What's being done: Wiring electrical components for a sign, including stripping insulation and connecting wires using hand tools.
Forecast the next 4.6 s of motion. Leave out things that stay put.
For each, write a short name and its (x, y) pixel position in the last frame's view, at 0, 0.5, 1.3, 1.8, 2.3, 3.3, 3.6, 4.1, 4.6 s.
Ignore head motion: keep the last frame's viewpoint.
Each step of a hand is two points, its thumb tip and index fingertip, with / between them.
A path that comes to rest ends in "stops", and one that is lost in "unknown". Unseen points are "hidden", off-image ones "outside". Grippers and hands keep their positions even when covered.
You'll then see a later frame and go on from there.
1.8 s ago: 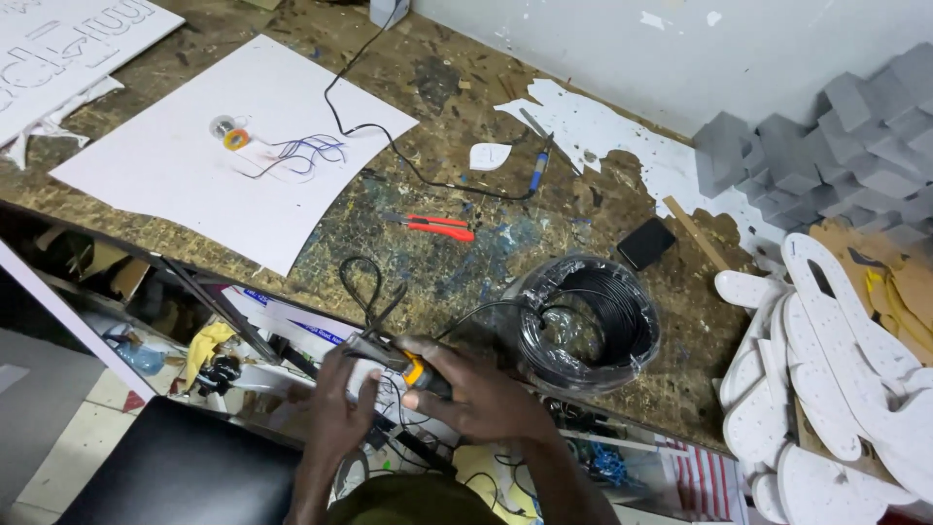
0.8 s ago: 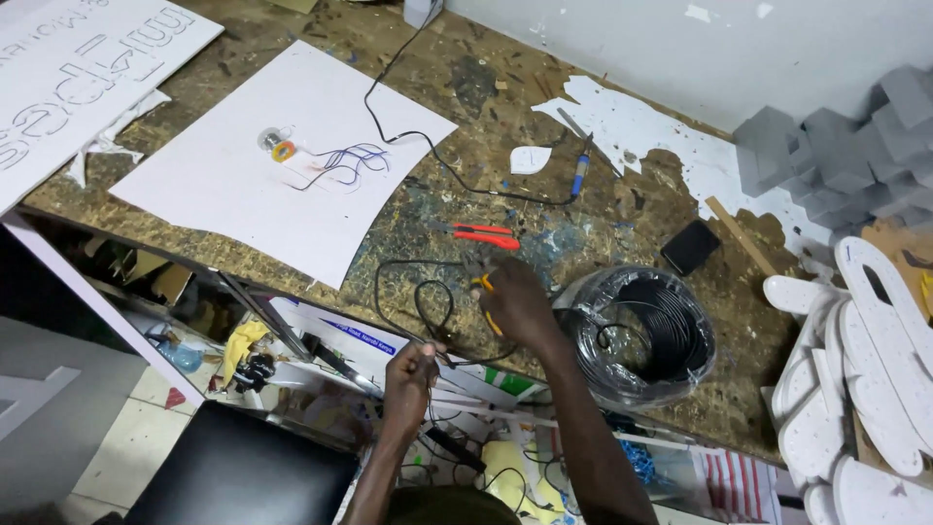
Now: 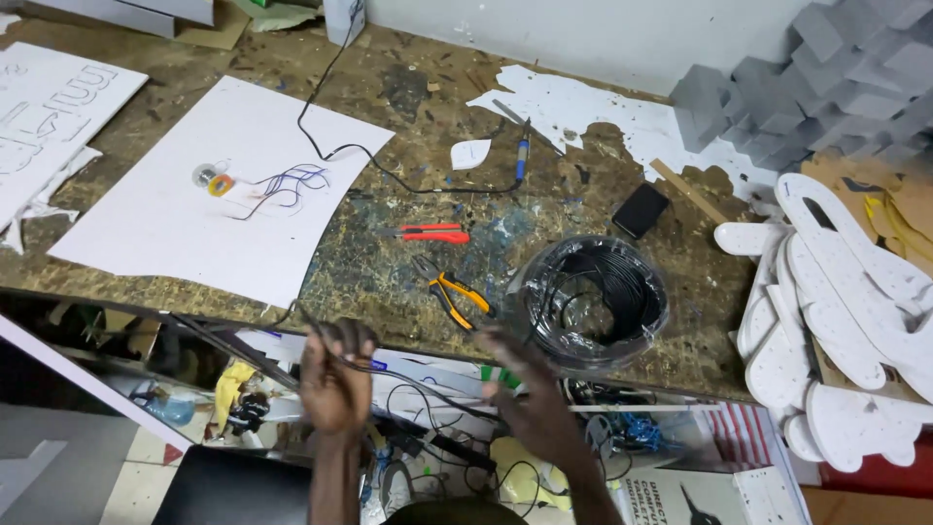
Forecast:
black cable: (408, 379) (426, 382) (482, 392) (475, 418) (476, 470) (548, 469) (551, 287) (596, 475) (472, 396)
thin blue wires: hidden hidden (499, 427) (543, 481) (400, 507) (521, 407) (420, 384) (282, 352) (450, 495)
left hand: (311, 335)/(333, 345) (384, 383)/(407, 386) (398, 473)/(404, 453) (349, 462)/(367, 478) (402, 475)/(417, 479) (481, 356)/(505, 346) (448, 283)/(469, 283) (167, 300)/(176, 298) (444, 474)/(432, 455)
right hand: (493, 379)/(487, 337) (450, 414)/(436, 402) (647, 383)/(636, 389) (929, 359)/(902, 348) (459, 438)/(440, 415) (589, 370)/(562, 373) (539, 335)/(507, 355) outside (517, 503)/(495, 509)

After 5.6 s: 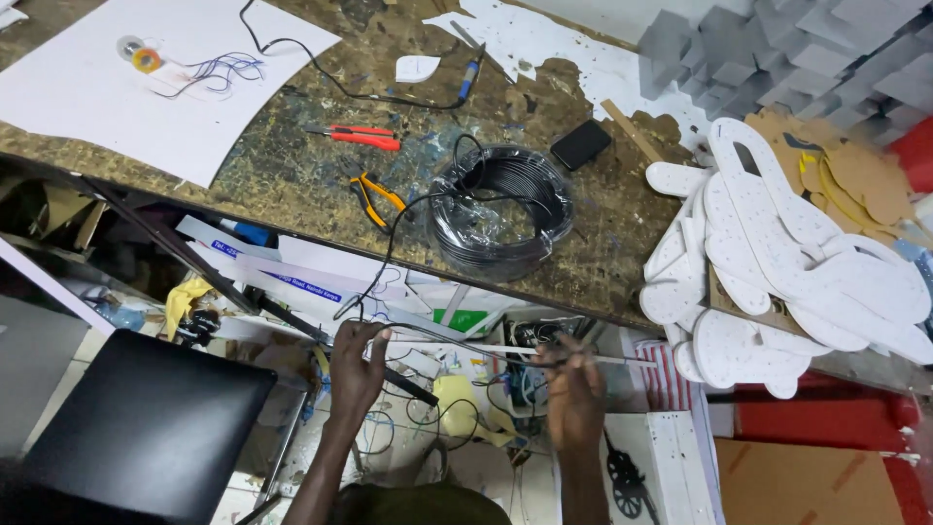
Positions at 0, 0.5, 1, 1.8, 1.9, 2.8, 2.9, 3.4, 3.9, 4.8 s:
red utility knife: (363, 137) (363, 137) (363, 137) (366, 207) (368, 248) (369, 292) (369, 295) (338, 203) (326, 171) (326, 171)
black cable: (372, 295) (411, 307) (374, 229) (340, 241) (402, 239) (399, 261) (398, 261) (394, 227) (350, 212) (440, 290)
thin blue wires: (379, 353) (399, 340) (332, 263) (340, 265) (338, 273) (309, 261) (306, 260) (289, 253) (280, 215) (338, 245)
left hand: (386, 335)/(386, 329) (374, 338)/(379, 327) (320, 259)/(327, 259) (327, 254)/(331, 254) (331, 250)/(335, 254) (341, 265)/(346, 265) (338, 265)/(345, 269) (286, 226)/(288, 223) (246, 192)/(250, 189) (336, 258)/(336, 250)
right hand: (573, 361)/(554, 344) (437, 366)/(431, 359) (345, 246)/(340, 248) (344, 204)/(363, 198) (351, 248)/(369, 233) (368, 305)/(376, 285) (363, 304)/(375, 290) (323, 207)/(342, 184) (305, 242)/(314, 222) (458, 308)/(460, 307)

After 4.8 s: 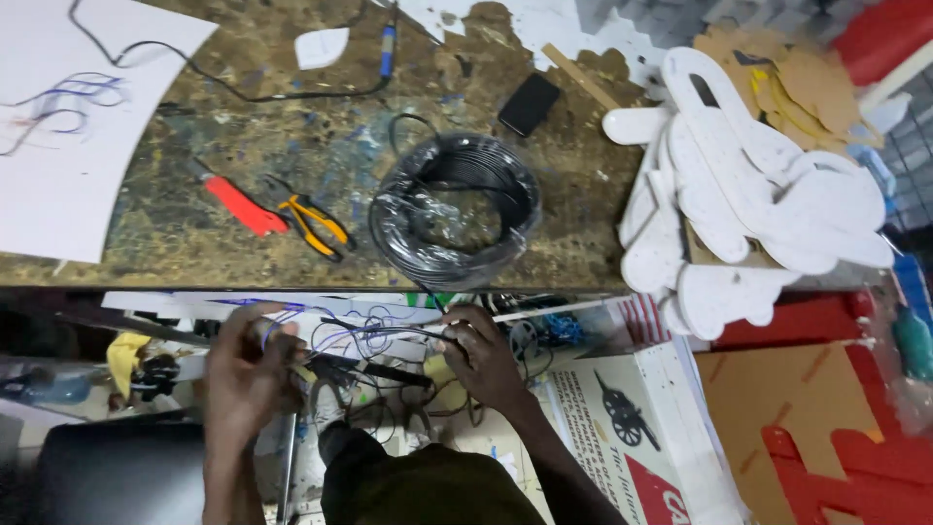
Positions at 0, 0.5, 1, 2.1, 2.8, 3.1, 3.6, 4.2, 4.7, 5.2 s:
black cable: (415, 330) (462, 339) (444, 389) (513, 429) (434, 437) (482, 435) (403, 471) (471, 484) (399, 415) (443, 440)
thin blue wires: (284, 312) (439, 359) (383, 423) (542, 483) (471, 468) (520, 489) (430, 506) outside outside outside
left hand: (286, 328)/(284, 317) (424, 407)/(433, 372) (366, 450)/(375, 460) (532, 474)/(542, 468) (464, 484)/(475, 478) (506, 472)/(519, 469) (406, 514)/(427, 501) outside outside (363, 503)/(382, 506)
right hand: (440, 345)/(442, 340) (507, 377)/(489, 369) (479, 447)/(473, 452) (572, 469)/(557, 462) (588, 419)/(573, 418) (554, 452)/(532, 442) (495, 480)/(474, 460) (500, 404)/(508, 384) (425, 473)/(393, 482) (422, 517)/(371, 499)

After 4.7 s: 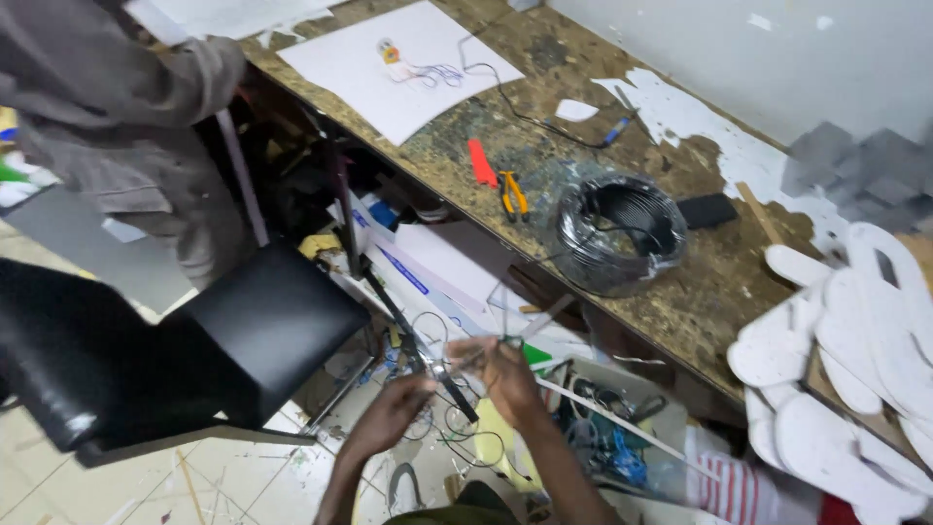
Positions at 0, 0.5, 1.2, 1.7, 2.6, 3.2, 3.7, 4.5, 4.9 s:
black cable: (503, 299) (515, 347) (522, 297) (546, 288) (537, 301) (483, 298) (497, 330) (508, 328) (516, 317)
thin blue wires: (440, 372) (449, 385) (481, 329) (487, 326) (493, 355) (473, 377) (447, 383) (444, 389) (453, 384)
left hand: (433, 387)/(439, 398) (440, 343)/(446, 362) (442, 338)/(441, 346) (426, 342)/(425, 343) (470, 359)/(463, 377) (427, 389)/(420, 413) (418, 396)/(415, 413) (422, 408)/(415, 431) (470, 408)/(465, 411)
right hand: (498, 340)/(468, 343) (480, 364)/(446, 346) (582, 288)/(570, 290) (590, 302)/(577, 306) (519, 350)/(509, 330) (540, 346)/(532, 342) (495, 371)/(480, 380) (478, 367)/(475, 377) (453, 416)/(440, 403)

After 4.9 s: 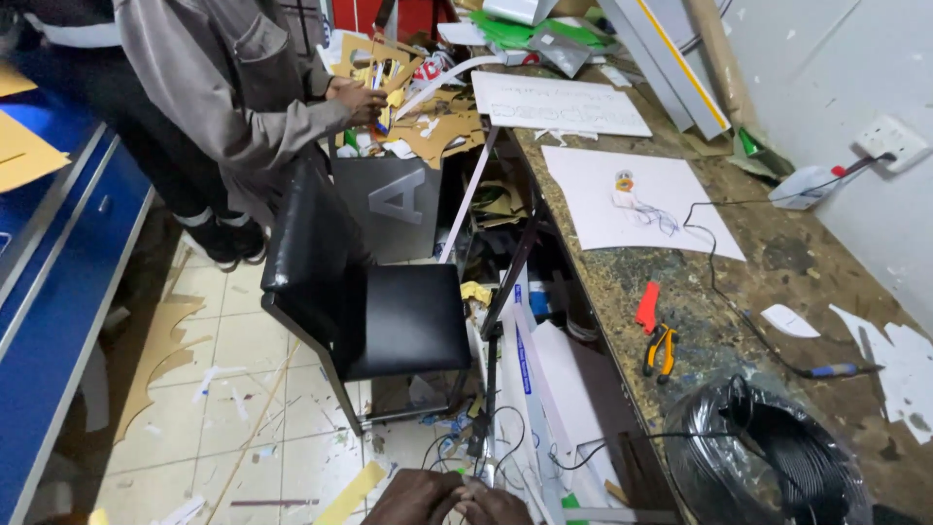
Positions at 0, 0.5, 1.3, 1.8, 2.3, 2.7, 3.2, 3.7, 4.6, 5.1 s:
black cable: (580, 462) (594, 464) (588, 496) (554, 467) (562, 462) (598, 470) (647, 447) (654, 420) (721, 416) (721, 416)
thin blue wires: (480, 468) (493, 470) (444, 447) (438, 437) (457, 449) (490, 465) (547, 463) (563, 398) (616, 329) (652, 315)
left hand: (477, 499)/(471, 501) (465, 460)/(478, 463) (431, 422)/(444, 425) (431, 417)/(445, 427) (461, 444)/(477, 445) (497, 455)/(490, 478) (553, 455)/(553, 471) (569, 392)/(569, 408) (610, 316)/(601, 332) (606, 296)/(604, 309)
right hand: (460, 501)/(459, 481) (524, 471)/(507, 470) (453, 458)/(444, 474) (447, 423)/(444, 409) (463, 438)/(459, 438) (499, 447)/(495, 427) (555, 451)/(549, 447) (570, 394)/(562, 386) (637, 331)/(627, 341) (728, 340)/(731, 343)

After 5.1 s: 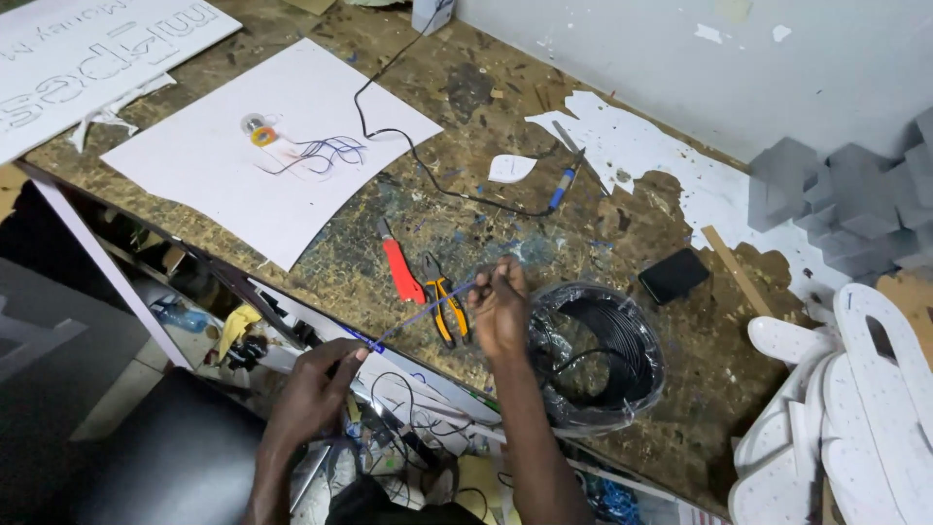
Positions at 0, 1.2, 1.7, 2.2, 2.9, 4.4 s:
orange and black pliers: (445, 306) (445, 306) (445, 306) (445, 306) (441, 296) (405, 301)
thin blue wires: (420, 314) (395, 297) (386, 282) (384, 294) (360, 289) (393, 305)
left hand: (362, 353)/(372, 351) (354, 315)/(367, 319) (349, 319)/(353, 328) (355, 331)/(361, 340) (355, 334)/(358, 344) (394, 297)/(396, 304)
right hand: (495, 269)/(499, 271) (470, 250)/(468, 251) (445, 238)/(438, 240) (435, 241)/(429, 239) (434, 319)/(453, 284) (394, 319)/(408, 286)

